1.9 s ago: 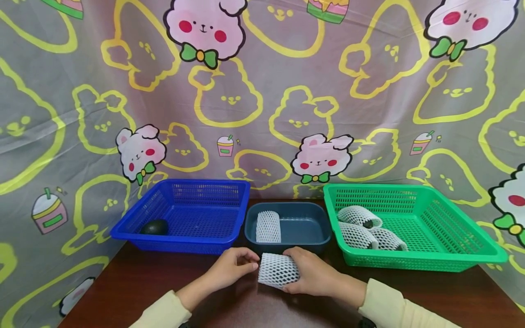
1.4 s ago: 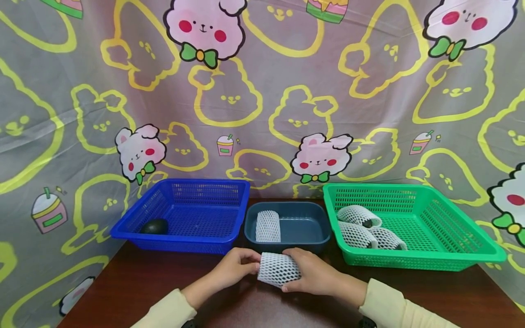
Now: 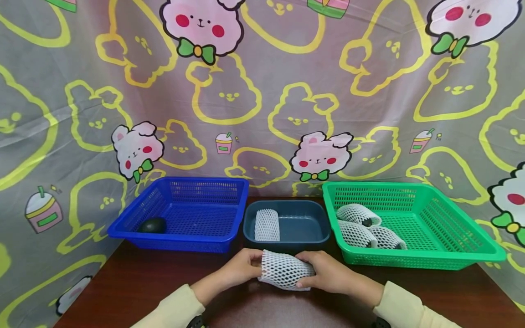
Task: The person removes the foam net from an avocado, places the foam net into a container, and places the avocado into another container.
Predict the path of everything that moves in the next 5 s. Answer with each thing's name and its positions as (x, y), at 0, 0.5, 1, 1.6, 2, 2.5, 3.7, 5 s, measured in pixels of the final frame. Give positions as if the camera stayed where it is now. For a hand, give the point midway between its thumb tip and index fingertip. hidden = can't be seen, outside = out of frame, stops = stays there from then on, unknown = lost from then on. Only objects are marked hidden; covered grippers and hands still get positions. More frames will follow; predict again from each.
white foam net: (285, 271) (287, 270) (287, 270) (286, 271) (286, 270) (288, 270) (295, 264) (288, 211)
dark green avocado: (289, 272) (289, 271) (287, 271) (280, 270) (275, 269) (269, 267) (260, 266) (252, 263)
left hand: (270, 269) (274, 271) (269, 269) (268, 271) (270, 269) (265, 264) (257, 265) (248, 263)
right hand: (293, 274) (293, 274) (293, 274) (294, 275) (297, 272) (299, 271) (299, 259) (296, 212)

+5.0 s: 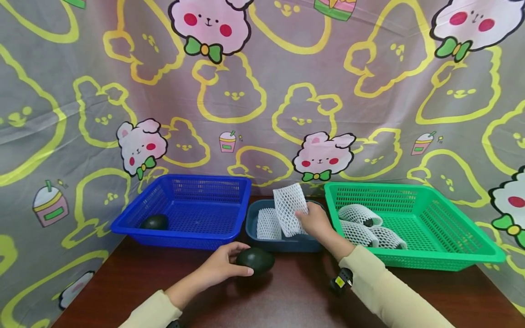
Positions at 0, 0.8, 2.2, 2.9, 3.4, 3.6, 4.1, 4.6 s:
white foam net: (290, 210) (287, 220) (290, 221) stops
dark green avocado: (255, 261) (254, 261) (253, 259) (241, 238) (220, 210) (213, 205) (198, 200) (189, 201)
left hand: (251, 261) (250, 261) (250, 259) (236, 238) (217, 210) (210, 204) (197, 198) (188, 201)
right hand: (298, 211) (297, 224) (299, 216) (274, 211) (250, 219) (245, 222) (240, 223) (238, 226)

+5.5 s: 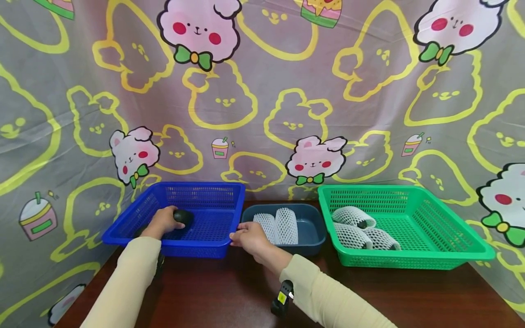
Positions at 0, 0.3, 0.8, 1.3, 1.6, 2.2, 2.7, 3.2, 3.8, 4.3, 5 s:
left hand: (178, 218) (175, 220) (176, 218) (177, 217) (177, 217) (178, 216) (181, 212) (189, 208) (225, 209) (261, 225) (306, 240)
right hand: (232, 232) (232, 232) (232, 231) (232, 231) (232, 231) (234, 231) (247, 225) (270, 216) (307, 216) (338, 216) (369, 214)

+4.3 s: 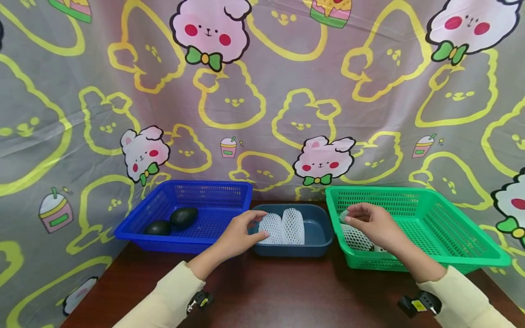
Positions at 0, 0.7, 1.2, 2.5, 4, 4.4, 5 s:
white foam net: (381, 248) (381, 248) (381, 248) (386, 241) hidden (399, 217) (372, 209)
dark green avocado: (394, 243) (394, 243) (394, 243) (392, 244) hidden (408, 220) (380, 212)
left hand: (268, 224) (313, 240) (334, 247) (343, 244) stops
right hand: (346, 217) (377, 216) (389, 225) (385, 236) unknown

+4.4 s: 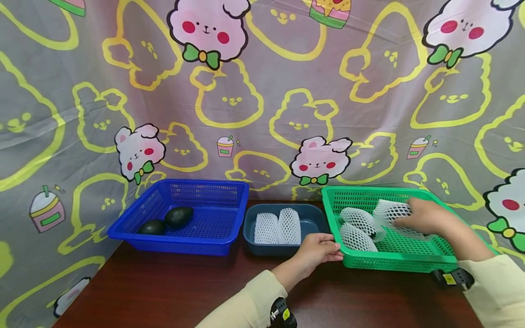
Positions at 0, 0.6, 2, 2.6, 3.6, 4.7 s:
white foam net: (397, 218) (370, 210) (316, 231) (295, 258) (279, 275) (281, 276)
dark green avocado: (404, 220) (377, 212) (323, 234) (302, 260) (285, 276) (287, 276)
left hand: (340, 243) (339, 244) (286, 259) (261, 260) (252, 271) (263, 272)
right hand: (402, 213) (376, 208) (319, 234) (299, 260) (283, 277) (285, 275)

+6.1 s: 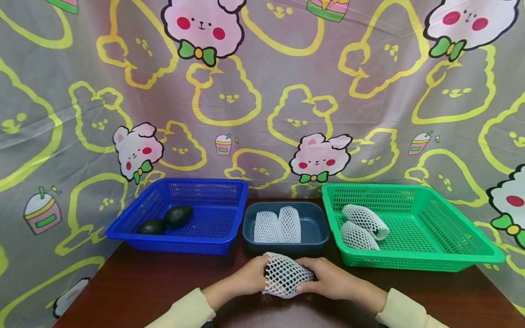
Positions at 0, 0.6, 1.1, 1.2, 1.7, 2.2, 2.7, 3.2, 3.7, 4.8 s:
white foam net: (287, 276) (286, 275) (287, 275) (287, 275) (290, 276) (289, 276) (291, 276) (305, 264) (308, 229) (302, 204)
dark green avocado: (290, 275) (283, 274) (276, 273) (274, 273) (269, 273) (269, 273) (263, 274) (257, 274) stops
left hand: (269, 279) (263, 280) (269, 278) (269, 277) (266, 275) (266, 275) (263, 274) (255, 273) stops
right hand: (293, 278) (294, 279) (298, 276) (299, 276) (302, 277) (289, 276) (294, 279) (310, 262) (320, 231) (303, 218)

